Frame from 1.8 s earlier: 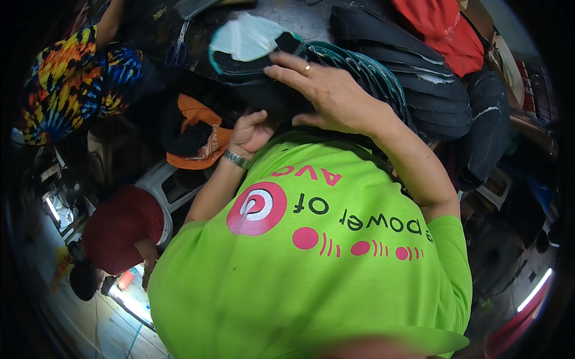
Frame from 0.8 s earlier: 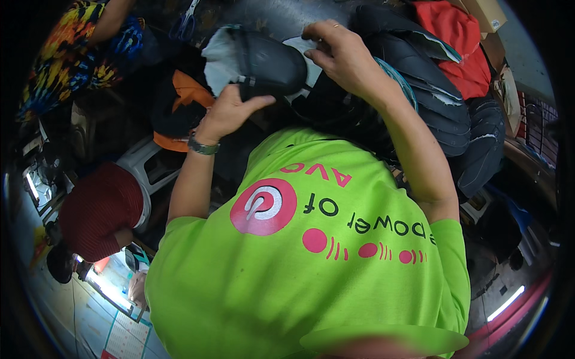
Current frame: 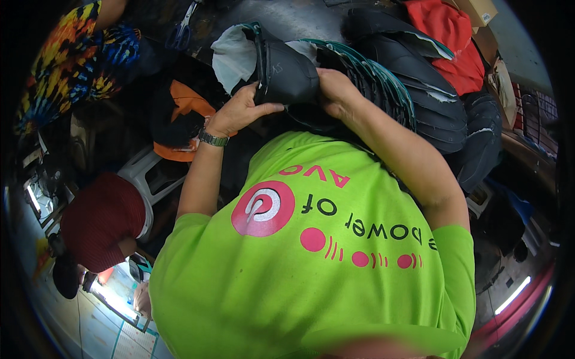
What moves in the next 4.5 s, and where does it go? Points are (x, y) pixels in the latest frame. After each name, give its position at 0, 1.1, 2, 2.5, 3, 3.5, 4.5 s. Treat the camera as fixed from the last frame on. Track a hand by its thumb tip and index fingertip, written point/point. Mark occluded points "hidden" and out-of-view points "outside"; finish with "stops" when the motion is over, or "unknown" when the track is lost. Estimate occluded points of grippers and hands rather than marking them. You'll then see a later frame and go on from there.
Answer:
single black shoe upper with white lining: (270, 66) (282, 58) hidden hidden hidden hidden hidden
stack of black shoe uppers with teal edges: (370, 85) (373, 92) (371, 97) (347, 103) (348, 106) (360, 110) (360, 110)
thin black strap: hidden hidden (282, 65) (277, 75) (277, 77) (421, 172) (432, 181)
left hand: (278, 109)/(281, 95) (329, 94)/(331, 75) (266, 70)/(277, 59) (274, 78)/(281, 68) (277, 81)/(285, 71) (226, 26)/(238, 13) (205, 16)/outside
right hand: (304, 67)/(293, 71) (301, 87)/(306, 55) (312, 83)/(307, 50) (409, 172)/(406, 164) (366, 162)/(365, 159) (420, 180)/(419, 184) (431, 192)/(431, 192)

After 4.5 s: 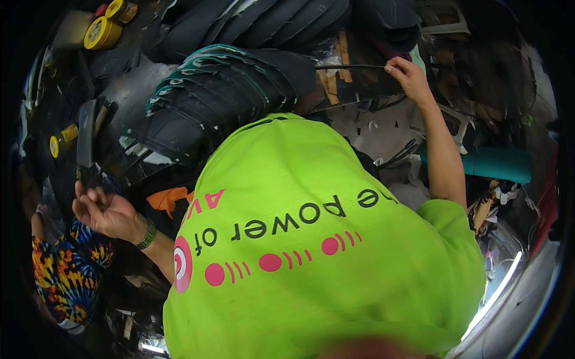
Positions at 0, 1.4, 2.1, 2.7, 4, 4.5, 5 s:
stack of black shoe uppers with teal lining: (252, 22) (245, 13) (238, 1) (243, 5) (146, 37) (143, 58) (155, 51)
thin black strap: (350, 66) hidden (338, 77) hidden hidden hidden hidden
left hand: (79, 197)/(68, 186) (170, 43)/(153, 18) (176, 26)/(175, 14) (178, 27)/(177, 13) (175, 55)/(163, 30) (138, 126)/(140, 130) (155, 45)/(166, 41)
right hand: (387, 68)/(388, 67) (343, 15)/(339, 20) outside/(292, 0) (332, 16)/(339, 23) (169, 27)/(148, 20) (167, 67)/(158, 63) (169, 48)/(155, 39)

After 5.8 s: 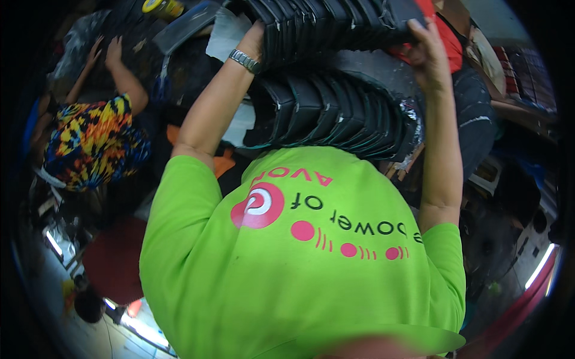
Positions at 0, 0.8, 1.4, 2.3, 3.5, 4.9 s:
stack of black shoe uppers with teal lining: (323, 22) hidden hidden (212, 115) (238, 106) (234, 104)
thin black strap: hidden hidden (218, 92) (250, 54) (255, 52) (260, 49)
right hand: (416, 26)/(409, 13) (196, 33)/(184, 36) (240, 104)/(240, 98) (256, 67)/(255, 63) (266, 80)/(261, 73) (268, 84)/(260, 73)

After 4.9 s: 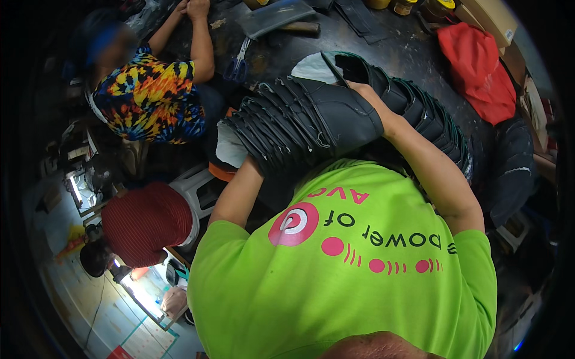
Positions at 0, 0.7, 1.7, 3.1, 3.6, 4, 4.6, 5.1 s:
stack of black shoe uppers with teal edges: (409, 106) (409, 106) (409, 106) (409, 106) (409, 106) (409, 106) (409, 106) (415, 123)
stack of black shoe uppers with teal lining: (301, 121) (301, 115) (301, 95) (316, 75) (290, 69) (300, 69) (311, 70) (342, 79)
thin black strap: (333, 69) (344, 61) hidden hidden hidden hidden hidden hidden
right hand: (338, 109)/(331, 95) (338, 105)/(336, 92) (368, 130)/(362, 108) (358, 98)/(358, 74) (360, 93)/(356, 67) (354, 96)/(350, 77) (475, 167)/(470, 169) (471, 166)/(452, 155)

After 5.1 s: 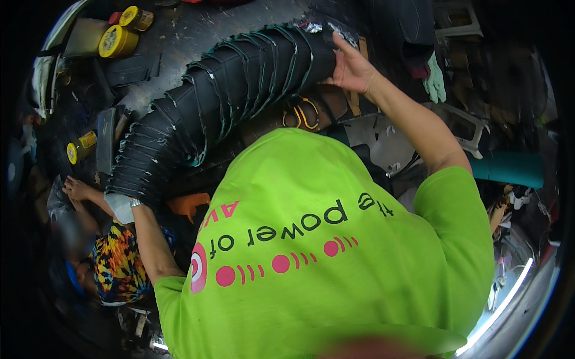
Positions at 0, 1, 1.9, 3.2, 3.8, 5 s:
stack of black shoe uppers with teal edges: (254, 72) (285, 51) (277, 54) (267, 60) (272, 59) (284, 56)
stack of black shoe uppers with teal lining: (153, 148) (178, 96) (174, 102) (166, 111) (171, 109) (153, 117)
left hand: (122, 145)/(122, 134) (181, 65)/(187, 57) (173, 75)/(179, 68) (173, 80)/(180, 73) (167, 84)/(174, 77) (144, 133)/(147, 121)
right hand: (336, 32)/(310, 47) (357, 35)/(334, 40) (327, 85)/(347, 92) (400, 75)/(402, 74) (420, 87)/(424, 86) (166, 141)/(162, 138)

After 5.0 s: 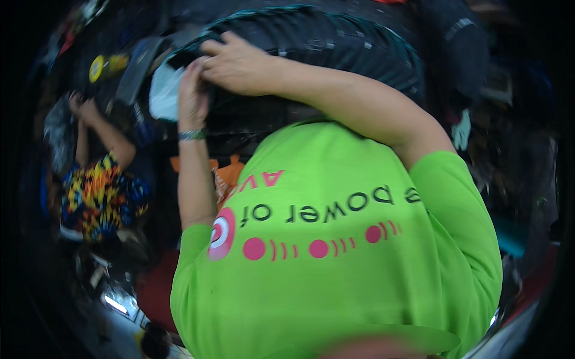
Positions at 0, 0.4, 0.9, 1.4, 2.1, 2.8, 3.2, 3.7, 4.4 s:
stack of black shoe uppers with teal lining: (220, 49) (261, 44) (236, 52) stops
stack of black shoe uppers: (454, 49) (454, 49) (454, 49) (454, 49) (454, 49) (477, 51) (467, 48) (464, 41) (469, 39)
left hand: (194, 66)/(201, 58) (186, 73)/(193, 68) (181, 69)/(187, 65) (129, 84)/(138, 74) (154, 92)/(155, 95) (429, 60)/(420, 40) (408, 46)/(400, 51) (407, 40)/(401, 46) (405, 20)/(413, 32)
right hand: (215, 79)/(212, 76) (209, 92)/(204, 82) (382, 120)/(388, 123) (397, 106)/(396, 111) (423, 122)/(426, 116) (428, 94)/(436, 73) (429, 87)/(436, 75) (431, 75)/(435, 68) (466, 61)/(459, 54)

